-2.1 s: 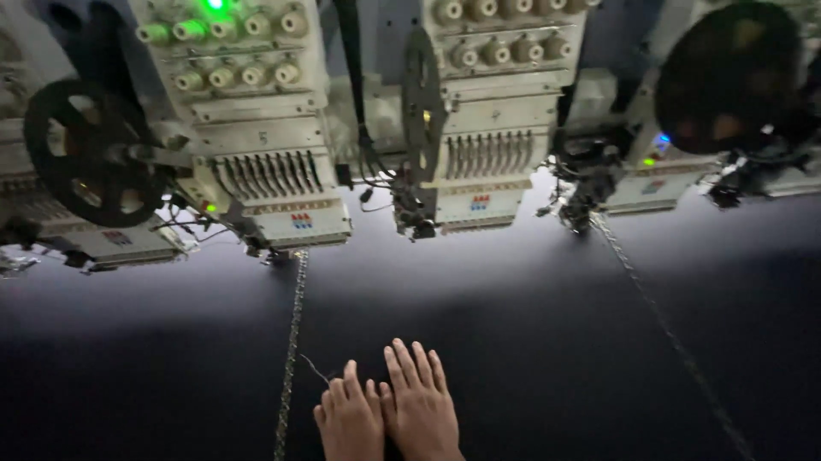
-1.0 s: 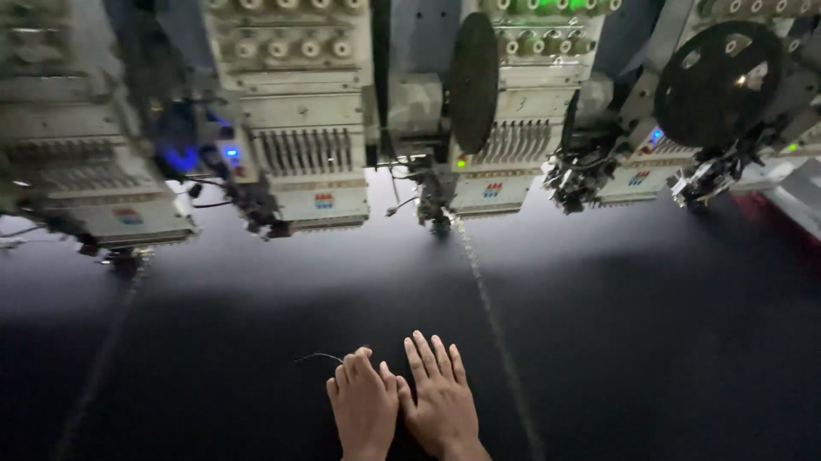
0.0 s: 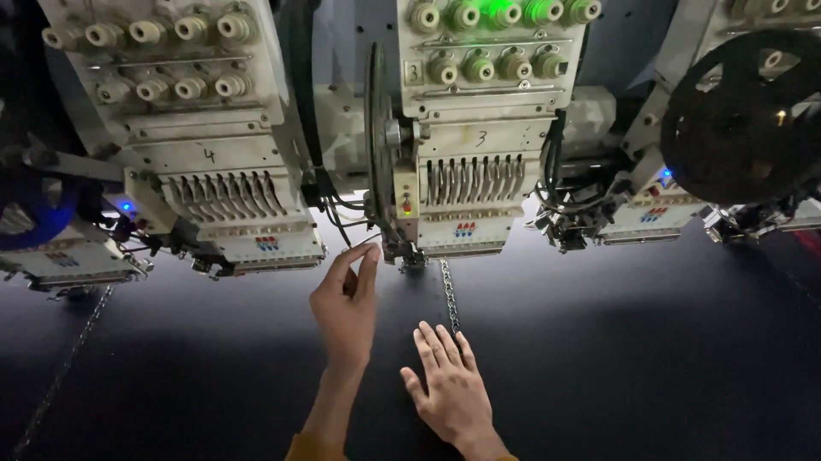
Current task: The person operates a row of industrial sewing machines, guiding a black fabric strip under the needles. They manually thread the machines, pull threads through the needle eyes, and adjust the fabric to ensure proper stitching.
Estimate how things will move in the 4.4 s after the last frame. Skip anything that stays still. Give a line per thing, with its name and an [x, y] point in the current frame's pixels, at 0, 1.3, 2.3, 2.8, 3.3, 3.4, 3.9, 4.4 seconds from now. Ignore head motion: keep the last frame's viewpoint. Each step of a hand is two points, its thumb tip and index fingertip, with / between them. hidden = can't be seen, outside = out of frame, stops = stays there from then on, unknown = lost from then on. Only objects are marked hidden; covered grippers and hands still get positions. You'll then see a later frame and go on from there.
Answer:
thin wire needle threader: [368, 239] [375, 329] [387, 377] hidden hidden hidden hidden hidden
left hand: [374, 260]/[374, 249] [418, 329]/[421, 327] [416, 400]/[412, 399] outside outside unknown
right hand: [404, 372]/[415, 331] [440, 321]/[458, 290] [415, 399]/[431, 361] outside outside unknown

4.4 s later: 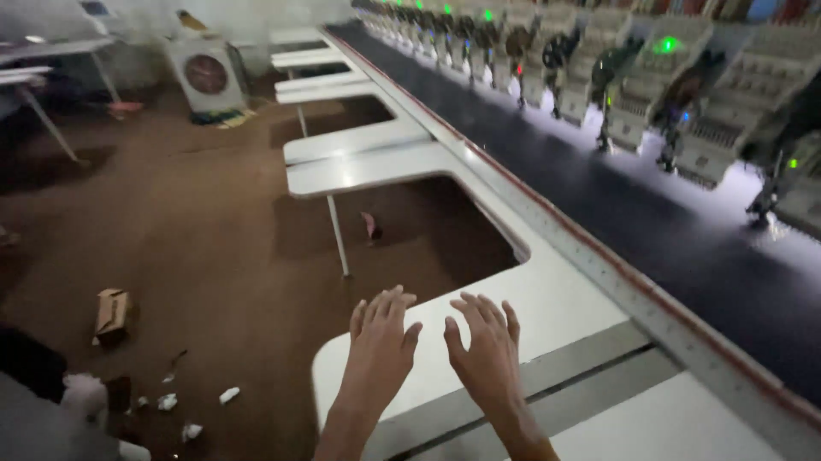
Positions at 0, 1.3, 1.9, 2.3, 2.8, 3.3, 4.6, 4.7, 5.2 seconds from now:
left hand: [416, 325]/[414, 302] [306, 143]/[307, 135] [312, 100]/[316, 95] [348, 86]/[352, 82] [385, 80]/[391, 74] [431, 74]/[437, 71] [555, 97]/[558, 99] [556, 97]/[559, 100] [557, 87]/[561, 90]
right hand: [450, 321]/[452, 305] [317, 139]/[325, 137] [316, 98]/[323, 97] [349, 84]/[355, 86] [382, 82]/[389, 82] [431, 75]/[436, 74] [559, 102]/[563, 103] [559, 96]/[567, 98] [555, 116]/[557, 118]

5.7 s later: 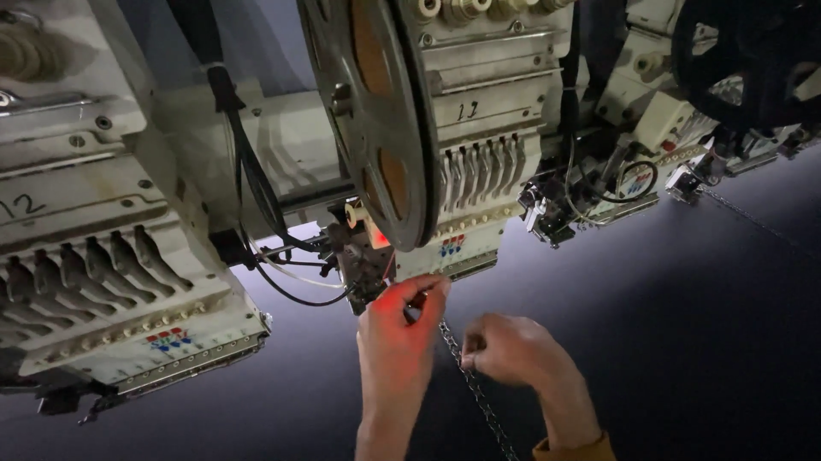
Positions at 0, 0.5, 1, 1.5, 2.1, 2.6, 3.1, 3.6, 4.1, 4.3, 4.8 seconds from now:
fine embroidery thread: [454, 314] [433, 311] [426, 278] [419, 257] [417, 255] [420, 264] [427, 312] [418, 288] [415, 289] [419, 290] [425, 290]
left hand: [444, 287]/[450, 284] [437, 323]/[450, 315] [415, 279]/[420, 279] [408, 259]/[416, 264] [406, 263]/[413, 258] [420, 284]/[423, 277] [422, 313]/[425, 332] [410, 301]/[413, 306] [412, 300]/[416, 303] [413, 302]/[415, 302] [430, 294]/[438, 306]
right hand: [461, 364]/[468, 366] [463, 330]/[412, 286] [433, 266]/[427, 268] [437, 252]/[433, 249] [428, 250]/[429, 234] [434, 274]/[428, 256] [436, 314]/[436, 317] [430, 282]/[428, 279] [420, 275]/[423, 272] [426, 281]/[429, 278] [431, 284]/[437, 281]

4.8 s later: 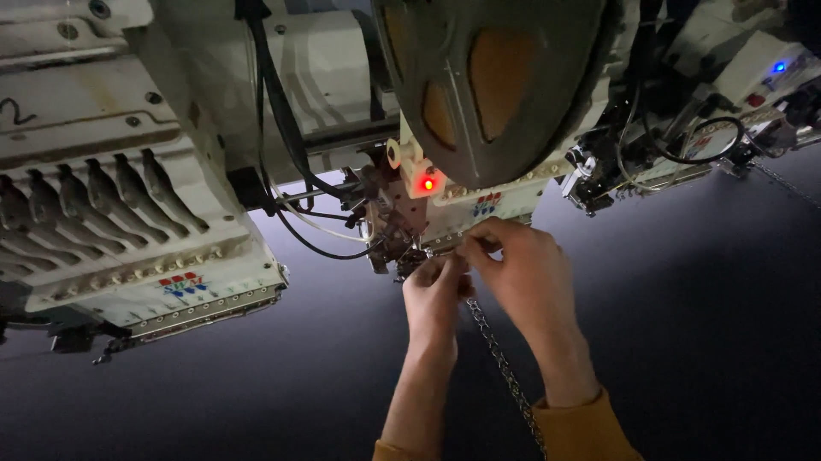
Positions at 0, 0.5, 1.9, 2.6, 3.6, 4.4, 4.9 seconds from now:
fine embroidery thread: [457, 250] [447, 253] [438, 299] [437, 290] [431, 311] [433, 299] [433, 303]
left hand: [460, 254]/[467, 267] [449, 261]/[447, 262] [419, 338]/[422, 331] [436, 330]/[445, 338] [423, 325]/[432, 318] [427, 287]/[414, 330] [412, 300]/[413, 309]
right hand: [465, 243]/[472, 241] [460, 244]/[458, 243] [443, 306]/[455, 324] [447, 289]/[430, 287] [435, 342]/[424, 345] [435, 309]/[438, 320] [438, 310]/[437, 319]

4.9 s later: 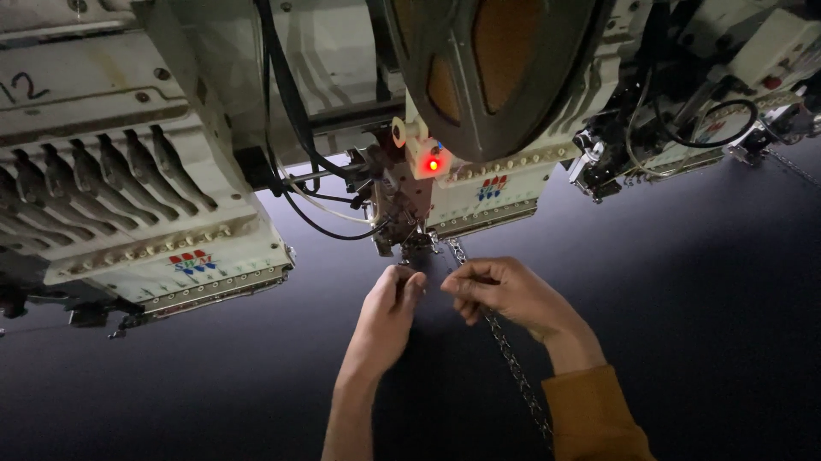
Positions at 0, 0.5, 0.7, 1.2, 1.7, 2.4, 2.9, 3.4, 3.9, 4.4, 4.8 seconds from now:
thin wire needle threader: [425, 284] [438, 285] [436, 283] [424, 289] [410, 257] [411, 259] [418, 258] [432, 250] [433, 249] hidden hidden
fine embroidery thread: [440, 283] [440, 283] [440, 281] [432, 287] [441, 249] [438, 250] [439, 247] [441, 250] [443, 248] [444, 243] [452, 244]
left hand: [419, 279]/[419, 289] [433, 277]/[424, 302] [432, 281]/[424, 292] [420, 275]/[420, 292] [408, 265]/[409, 291] [413, 268]/[410, 295] [421, 268]/[418, 264] [431, 264]/[435, 234] [434, 257]/[438, 231] [438, 244]/[434, 235] [431, 259]/[427, 253]
right hand: [445, 289]/[443, 298] [447, 293]/[437, 297] [445, 290]/[434, 291] [441, 295]/[436, 293] [443, 251]/[446, 252] [438, 253]/[443, 251] [442, 249]/[448, 247] [444, 252]/[450, 249] [445, 250]/[449, 248] [450, 241]/[449, 242] [468, 249]/[456, 242]

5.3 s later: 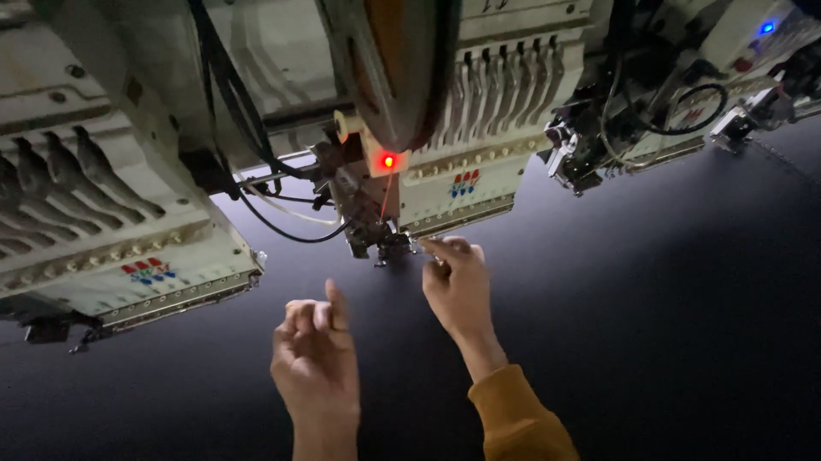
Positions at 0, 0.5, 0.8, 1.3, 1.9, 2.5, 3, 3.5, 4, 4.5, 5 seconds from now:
fine embroidery thread: [416, 242] [407, 248] [415, 244] [420, 243] [422, 223] hidden hidden hidden hidden hidden hidden
left hand: [295, 317]/[292, 334] [397, 320]/[393, 320] [405, 320]/[404, 319] [422, 338]/[418, 339] [441, 320]/[438, 318] [438, 342]/[437, 338] unknown
right hand: [436, 261]/[419, 239] [437, 266]/[409, 248] [434, 261]/[413, 248] [422, 246]/[421, 251] [445, 225]/[422, 218] [455, 270]/[435, 264] outside unknown

